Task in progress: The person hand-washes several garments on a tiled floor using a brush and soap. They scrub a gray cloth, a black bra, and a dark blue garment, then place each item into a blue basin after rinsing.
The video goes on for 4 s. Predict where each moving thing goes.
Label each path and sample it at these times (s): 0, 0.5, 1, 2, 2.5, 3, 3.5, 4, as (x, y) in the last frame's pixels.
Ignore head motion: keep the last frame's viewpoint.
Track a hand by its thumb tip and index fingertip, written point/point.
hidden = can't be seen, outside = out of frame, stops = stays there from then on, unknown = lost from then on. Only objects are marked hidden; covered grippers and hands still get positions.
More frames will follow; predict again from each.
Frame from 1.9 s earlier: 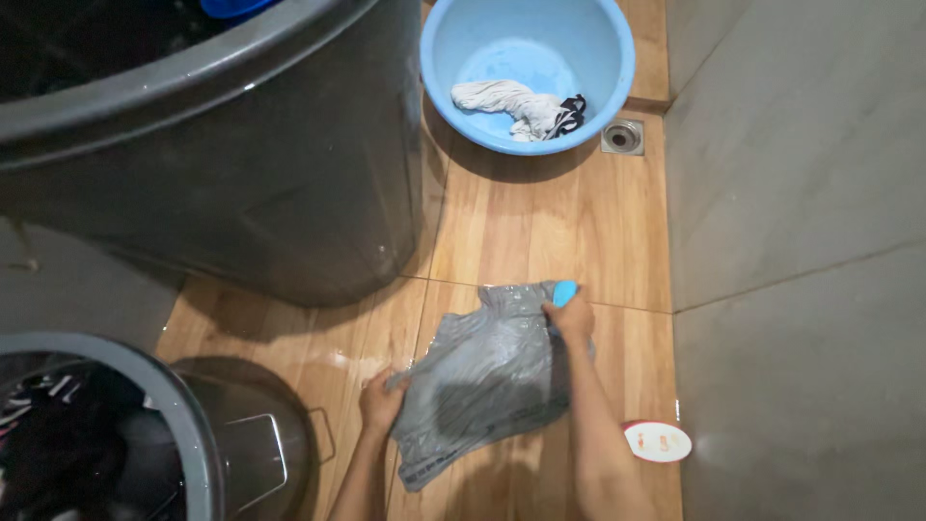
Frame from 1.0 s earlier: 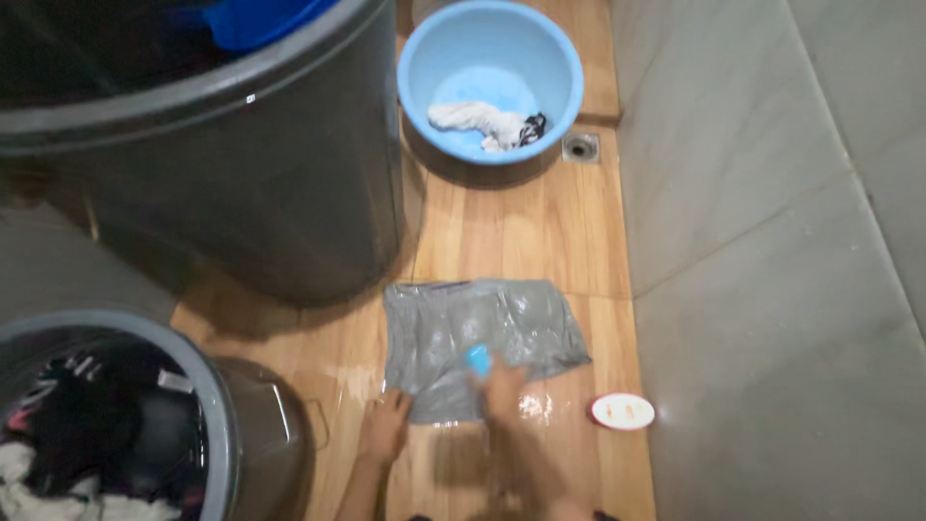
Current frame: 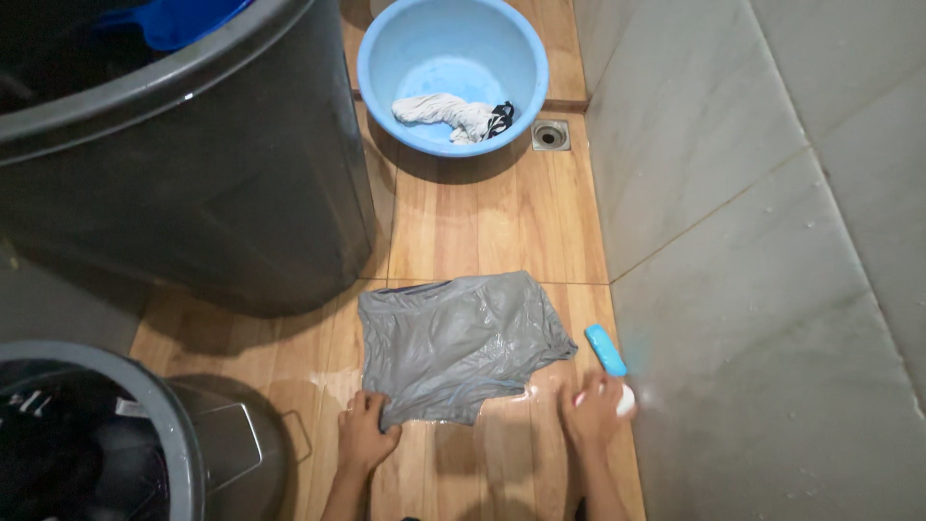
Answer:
pink and white scrub brush: (611, 401) (569, 409) (472, 351) (501, 335) (440, 403) (478, 384) (528, 358) (520, 323)
left hand: (391, 424)/(384, 402) (394, 404)/(388, 400) (474, 457)/(466, 403) (468, 436)/(470, 396) (458, 411)/(460, 392) (467, 432)/(469, 404) (461, 412)/(461, 397) (428, 365)/(412, 370)
right hand: (568, 384)/(592, 373) (546, 411)/(580, 396) (473, 365)/(478, 332) (496, 348)/(516, 326) (500, 360)/(504, 350) (474, 384)/(484, 355) (520, 349)/(562, 330) (513, 332)/(530, 305)

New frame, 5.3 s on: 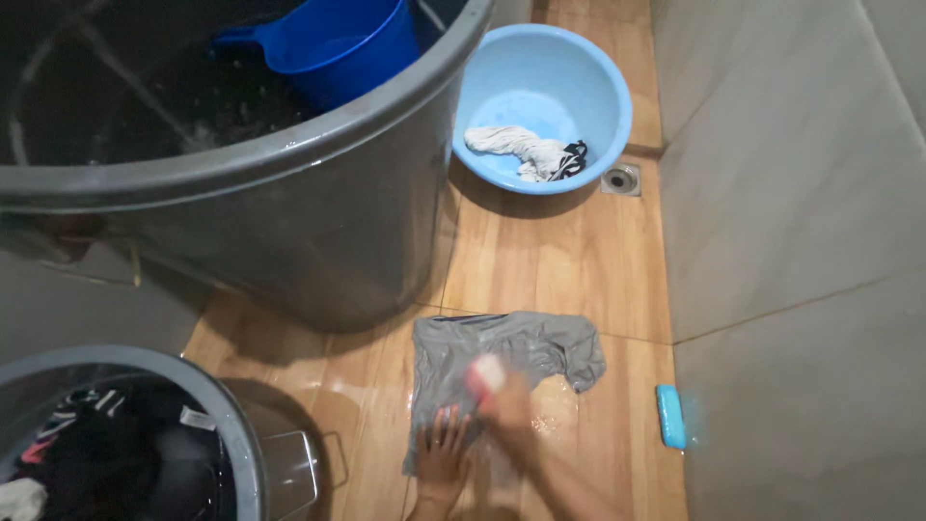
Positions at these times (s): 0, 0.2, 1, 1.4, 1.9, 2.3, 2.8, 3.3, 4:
gray boxer shorts: (492, 365) (491, 363) (488, 367) (489, 360) (493, 368) (494, 362) (491, 367) (472, 454) (485, 459)
pink and white scrub brush: (485, 378) (541, 344) (549, 339) (523, 338) (533, 331) (520, 337) (540, 348) (563, 487) (578, 467)
left hand: (470, 458)/(464, 417) (473, 457)/(463, 412) (486, 470)/(465, 414) (485, 466)/(464, 410) (491, 473)/(467, 418) (489, 472)/(469, 415) (454, 428)/(457, 403) (404, 509)/(401, 482) (416, 396)/(416, 386)
right hand: (476, 382)/(478, 376) (530, 346)/(540, 323) (533, 340)/(547, 331) (512, 352)/(521, 336) (523, 337)/(537, 332) (516, 348)/(522, 328) (537, 356)/(546, 324) (557, 490)/(558, 461) (576, 484)/(569, 446)

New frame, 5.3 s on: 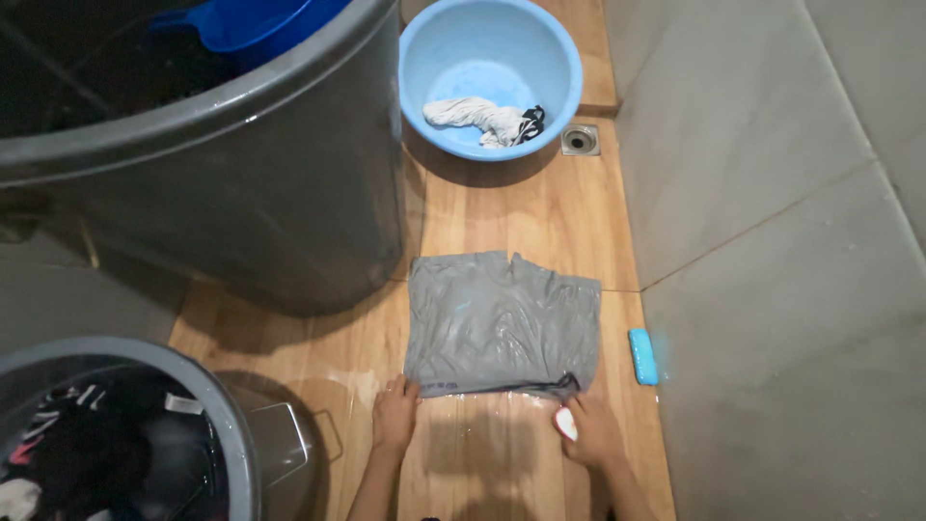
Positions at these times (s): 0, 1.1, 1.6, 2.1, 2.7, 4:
gray boxer shorts: (502, 327) (508, 349) (497, 346) (510, 339) (504, 339) (497, 340)
pink and white scrub brush: (566, 423) (609, 375) (541, 332) (431, 376) (474, 288) (523, 335)
left hand: (419, 399)/(414, 390) (453, 420)/(425, 374) (445, 423)/(409, 372) (458, 423)/(405, 375) (407, 393)/(405, 367) (443, 433)/(400, 377)
right hand: (565, 431)/(565, 403) (551, 364)/(562, 353) (505, 344)/(507, 336) (453, 355)/(454, 347) (464, 287)/(472, 294) (514, 336)/(520, 335)

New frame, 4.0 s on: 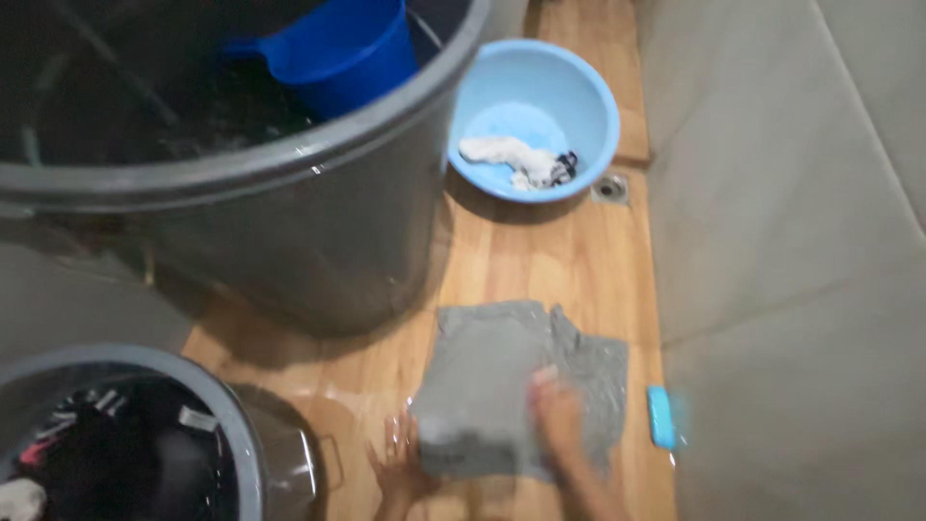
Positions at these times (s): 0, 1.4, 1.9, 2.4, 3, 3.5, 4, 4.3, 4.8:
gray boxer shorts: (514, 388) (522, 420) (520, 432) (533, 421) (532, 419) (518, 422) (536, 419) (514, 432) (519, 445)
pink and white scrub brush: (543, 388) (592, 413) (559, 383) (498, 413) (486, 384) (569, 363) (603, 417) (599, 405) (613, 398)
left hand: (449, 480)/(411, 415) (425, 477)/(414, 453) (461, 503)/(424, 427) (460, 502)/(424, 424) (459, 505)/(419, 427) (453, 507)/(415, 432) (463, 395)/(455, 394) (411, 462)/(396, 445) (494, 494)/(460, 434)
right hand: (534, 388)/(539, 387) (580, 430)/(596, 388) (516, 394)/(522, 403) (528, 399)/(539, 398) (476, 387)/(474, 376) (560, 375)/(576, 360) (596, 411)/(626, 401) (591, 410)/(610, 381) (600, 388)/(622, 368)

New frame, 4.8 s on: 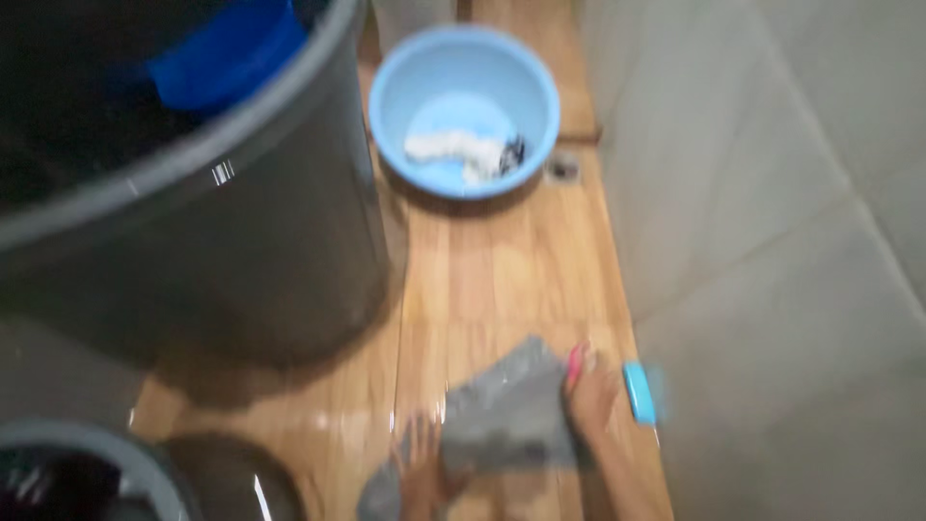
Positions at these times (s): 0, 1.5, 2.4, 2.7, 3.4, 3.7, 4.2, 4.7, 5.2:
gray boxer shorts: (492, 423) (495, 401) (494, 401) (438, 436) (480, 406) (517, 409) (498, 320) (490, 360) (497, 370)
pink and white scrub brush: (579, 366) (486, 348) (556, 410) (520, 403) (579, 437) (613, 380) (589, 384) (566, 417) (610, 438)
left hand: (469, 475)/(431, 419) (465, 455)/(422, 398) (463, 451)/(434, 403) (492, 398)/(488, 382) (352, 423)/(388, 406) (384, 366)/(397, 360) (416, 391)/(410, 376) (435, 454)/(428, 437) (411, 476)/(420, 456)
right hand: (565, 358)/(586, 335) (498, 333)/(507, 327) (549, 410)/(574, 403) (516, 408)/(507, 380) (564, 472)/(563, 428) (606, 405)/(610, 368) (599, 379)/(593, 362) (564, 438)/(573, 397) (596, 434)/(605, 412)

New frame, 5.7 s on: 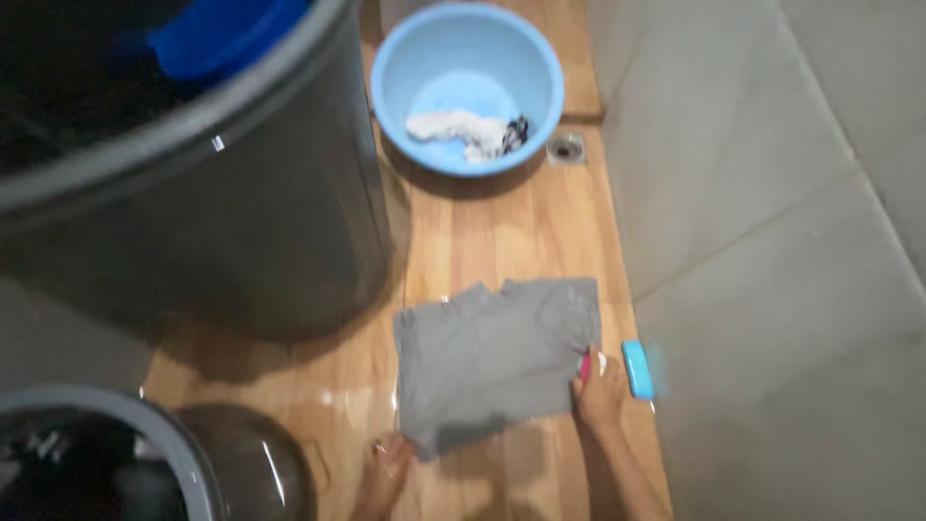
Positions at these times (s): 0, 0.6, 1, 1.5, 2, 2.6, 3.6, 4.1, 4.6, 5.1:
gray boxer shorts: (495, 359) (483, 385) (478, 392) (485, 382) (502, 381) (496, 381) (424, 418) (417, 410) (452, 236) (319, 175)
pink and white scrub brush: (592, 368) (484, 364) (544, 322) (541, 296) (453, 335) (489, 375) (601, 363) stops
left hand: (413, 456)/(418, 443) (426, 457)/(409, 435) (405, 442)/(381, 429) (402, 435)/(390, 412) (435, 421)/(429, 419) (464, 440)/(448, 427) (400, 372)/(434, 380) (413, 372)/(421, 378) (418, 327)/(398, 280) (219, 447)/(212, 430)
right hand: (557, 376)/(570, 362) (484, 375)/(489, 367) (538, 333)/(546, 321) (539, 310)/(547, 289) (463, 339)/(464, 329) (484, 363)/(485, 346) (448, 421)/(438, 369) (441, 391)/(440, 395) (522, 223)/(473, 234) (203, 428)/(190, 412)

